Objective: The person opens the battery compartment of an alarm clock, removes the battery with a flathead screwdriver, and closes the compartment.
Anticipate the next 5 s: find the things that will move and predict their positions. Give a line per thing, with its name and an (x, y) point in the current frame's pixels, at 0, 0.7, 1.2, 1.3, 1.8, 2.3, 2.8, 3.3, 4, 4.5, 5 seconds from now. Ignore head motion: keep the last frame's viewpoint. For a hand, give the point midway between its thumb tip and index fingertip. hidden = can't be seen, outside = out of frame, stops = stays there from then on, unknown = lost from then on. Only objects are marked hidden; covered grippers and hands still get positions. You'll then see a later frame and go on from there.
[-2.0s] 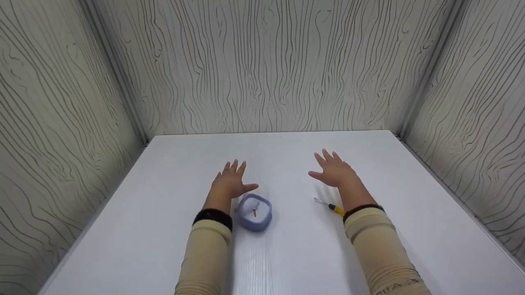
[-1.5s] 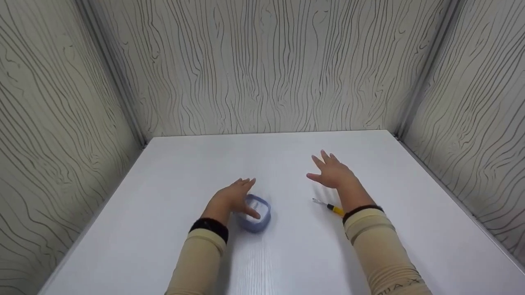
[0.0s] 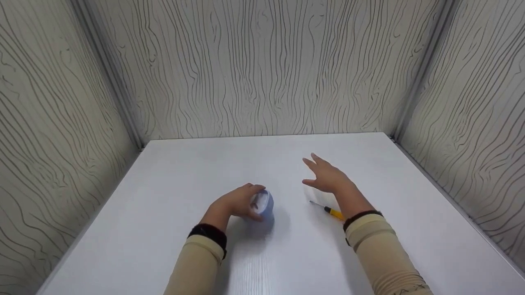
light blue alarm clock: (262, 206) (265, 194) (269, 198) (269, 200) (274, 196) (281, 194) (285, 207) (287, 214) (286, 218) stops
light blue battery cover: hidden hidden hidden hidden hidden (278, 206) (283, 218) (286, 223) stops
left hand: (271, 210) (276, 193) (280, 197) (280, 198) (281, 197) (279, 198) (283, 213) (284, 220) (284, 224) (283, 223) (286, 220)
right hand: (310, 177) (288, 184) (280, 194) (281, 197) (288, 197) (296, 196) (299, 206) (299, 211) (296, 215) (296, 215) (291, 215)

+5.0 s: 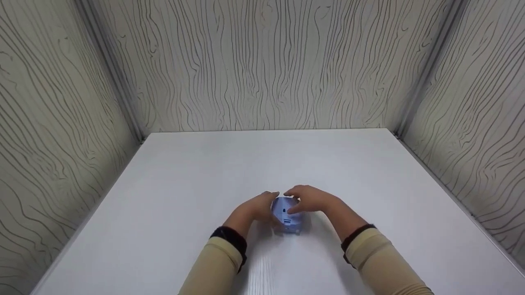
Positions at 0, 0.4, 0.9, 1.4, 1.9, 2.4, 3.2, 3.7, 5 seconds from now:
light blue battery cover: (287, 220) hidden hidden hidden hidden (287, 215) (286, 212) (288, 204) (308, 206)
right hand: (292, 211) (291, 220) (291, 222) (293, 223) (292, 222) (294, 223) (294, 218) (300, 213) (319, 214)

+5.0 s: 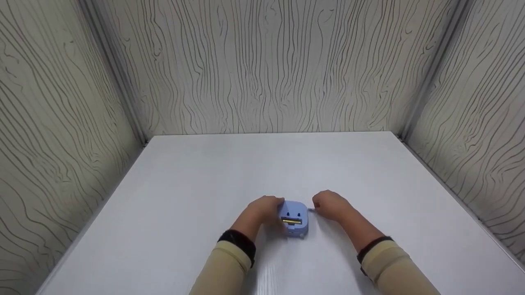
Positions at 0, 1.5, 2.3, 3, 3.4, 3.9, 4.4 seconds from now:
yellow-handled flathead screwdriver: (351, 216) (351, 216) (339, 210) (326, 201) (320, 200) (317, 201) (316, 203)
right hand: (323, 218) (336, 213) (345, 218) (331, 211) (326, 210) stops

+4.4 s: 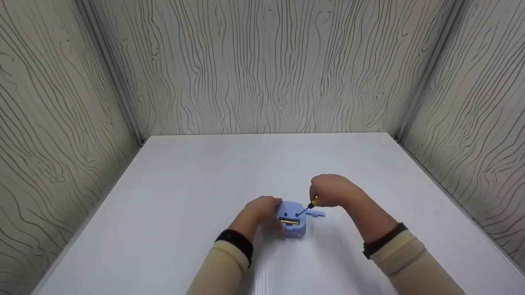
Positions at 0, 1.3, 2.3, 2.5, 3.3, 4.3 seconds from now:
yellow-handled flathead screwdriver: (314, 202) (311, 210) (322, 212) (325, 216) stops
right hand: (322, 213) (320, 218) (329, 222) (332, 226) stops

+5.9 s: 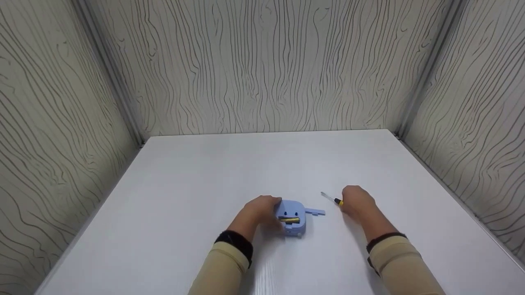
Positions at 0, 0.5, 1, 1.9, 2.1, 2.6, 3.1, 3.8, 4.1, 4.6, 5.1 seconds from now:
right hand: (351, 213) (352, 214) (353, 216) (350, 212) (346, 209) (326, 207) (314, 211) (303, 223) stops

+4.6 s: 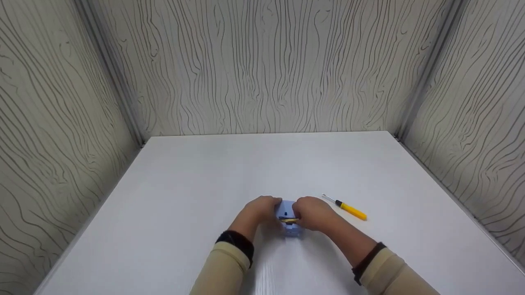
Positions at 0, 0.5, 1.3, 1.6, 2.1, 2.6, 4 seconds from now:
black and gold battery: (290, 220) (290, 220) (293, 217) (298, 208) (316, 196) (329, 198) (325, 204)
right hand: (302, 229) (304, 228) (305, 225) (311, 216) (329, 205) (341, 207) (333, 213)

